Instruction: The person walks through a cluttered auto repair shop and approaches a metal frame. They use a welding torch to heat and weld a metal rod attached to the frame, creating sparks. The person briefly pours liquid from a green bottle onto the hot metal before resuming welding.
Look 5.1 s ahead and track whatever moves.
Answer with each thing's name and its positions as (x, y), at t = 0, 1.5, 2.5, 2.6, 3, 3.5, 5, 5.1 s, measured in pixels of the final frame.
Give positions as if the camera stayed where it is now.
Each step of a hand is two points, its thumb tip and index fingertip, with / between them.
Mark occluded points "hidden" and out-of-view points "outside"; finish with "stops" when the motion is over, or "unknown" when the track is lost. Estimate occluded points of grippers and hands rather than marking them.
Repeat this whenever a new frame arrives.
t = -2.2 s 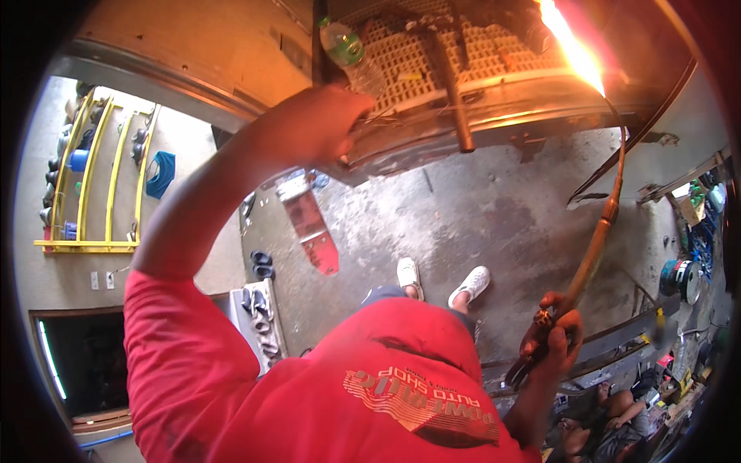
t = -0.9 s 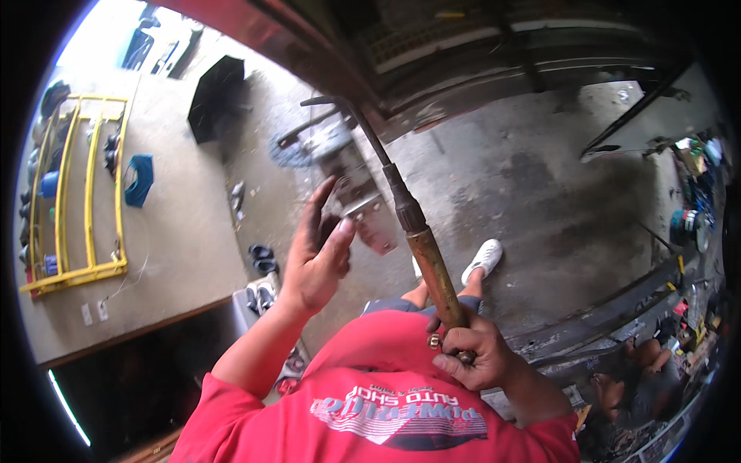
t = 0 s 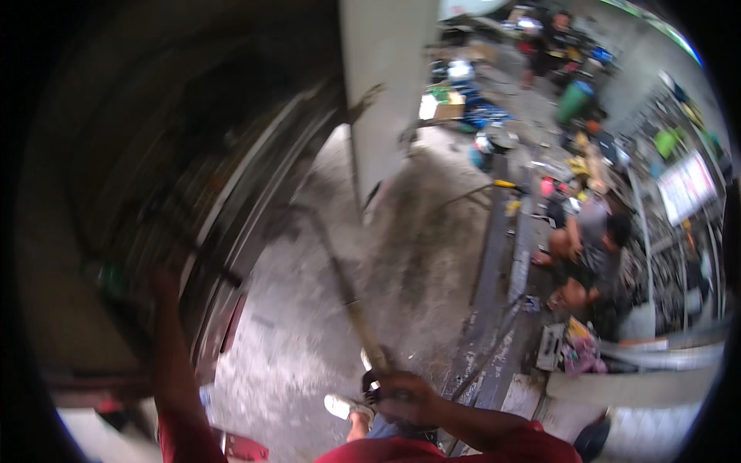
brass gas welding torch: (353, 310) (312, 401) (236, 388) stops
bent metal filler wire: hidden (212, 428) (191, 424) stops
yellow lighter: hidden (244, 441) (228, 429) stops
left hand: (187, 252)/(182, 244) (247, 445)/(212, 425) (227, 435)/(189, 413) stops
right hand: (385, 406)/(389, 403) outside/(387, 461) (306, 454)/(305, 448) stops

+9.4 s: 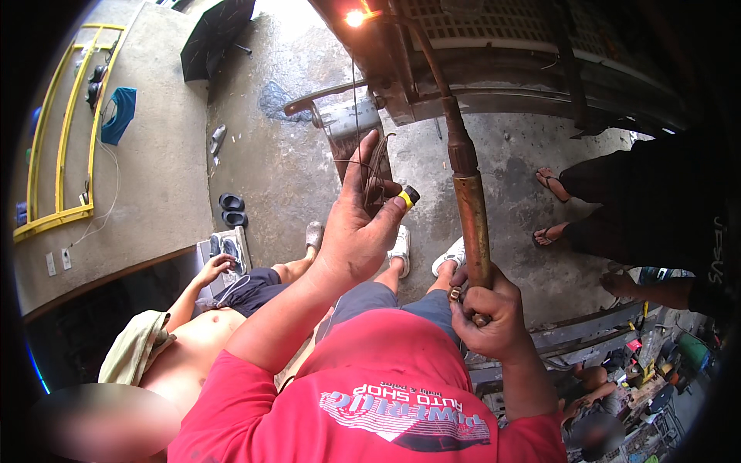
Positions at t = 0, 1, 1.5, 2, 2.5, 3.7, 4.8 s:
brass gas welding torch: (467, 179) (467, 179) (468, 180) (467, 180) (467, 180) (468, 182) (471, 202)
right hand: (452, 306)/(468, 309) (454, 306)/(468, 311) (454, 307)/(469, 312) (453, 306)/(469, 312) (453, 307)/(469, 311) (455, 308)/(468, 312) (460, 325)/(475, 327)

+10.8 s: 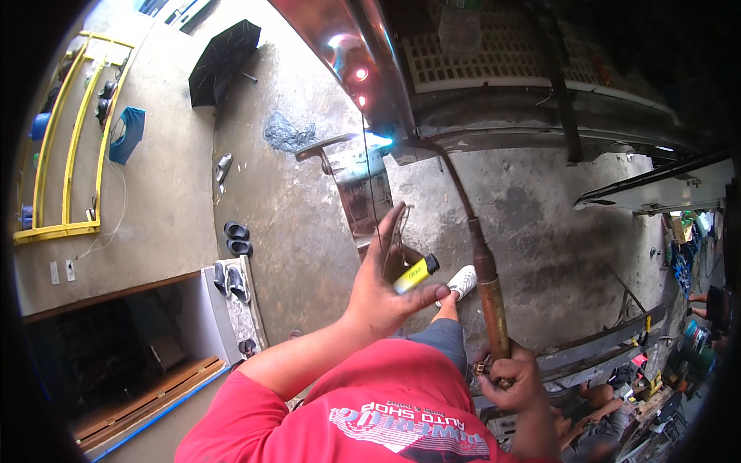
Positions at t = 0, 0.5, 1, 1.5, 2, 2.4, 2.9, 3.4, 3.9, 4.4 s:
brass gas welding torch: (487, 284) (423, 257) (426, 293) (451, 285) (460, 267) (450, 259) (469, 241) (470, 239) (468, 219) (467, 215)
bent metal filler wire: (375, 220) (353, 238) (371, 289) (369, 354) (380, 337) (389, 321) (349, 216) (363, 187) (364, 180) (366, 180)
yellow lighter: (416, 274) (426, 280) (439, 299) (442, 357) (456, 376) (448, 338) (387, 281) (382, 244) (385, 230) (386, 232)
left hand: (446, 296)/(398, 209) (453, 293)/(393, 228) (463, 287)/(386, 275) (452, 341)/(398, 345) (464, 365)/(416, 370) (434, 324)/(411, 317) (365, 247)/(367, 225) (363, 215)/(371, 195) (365, 198)/(376, 178) (365, 204)/(382, 182)
right hand: (479, 380)/(493, 381) (492, 332)/(495, 323) (515, 301)/(508, 296) (520, 284)/(516, 279) (529, 266)/(523, 264) (528, 273)/(519, 270) (504, 317)/(508, 309) (469, 333)/(479, 335) (460, 321)/(469, 324) (458, 318)/(466, 320)

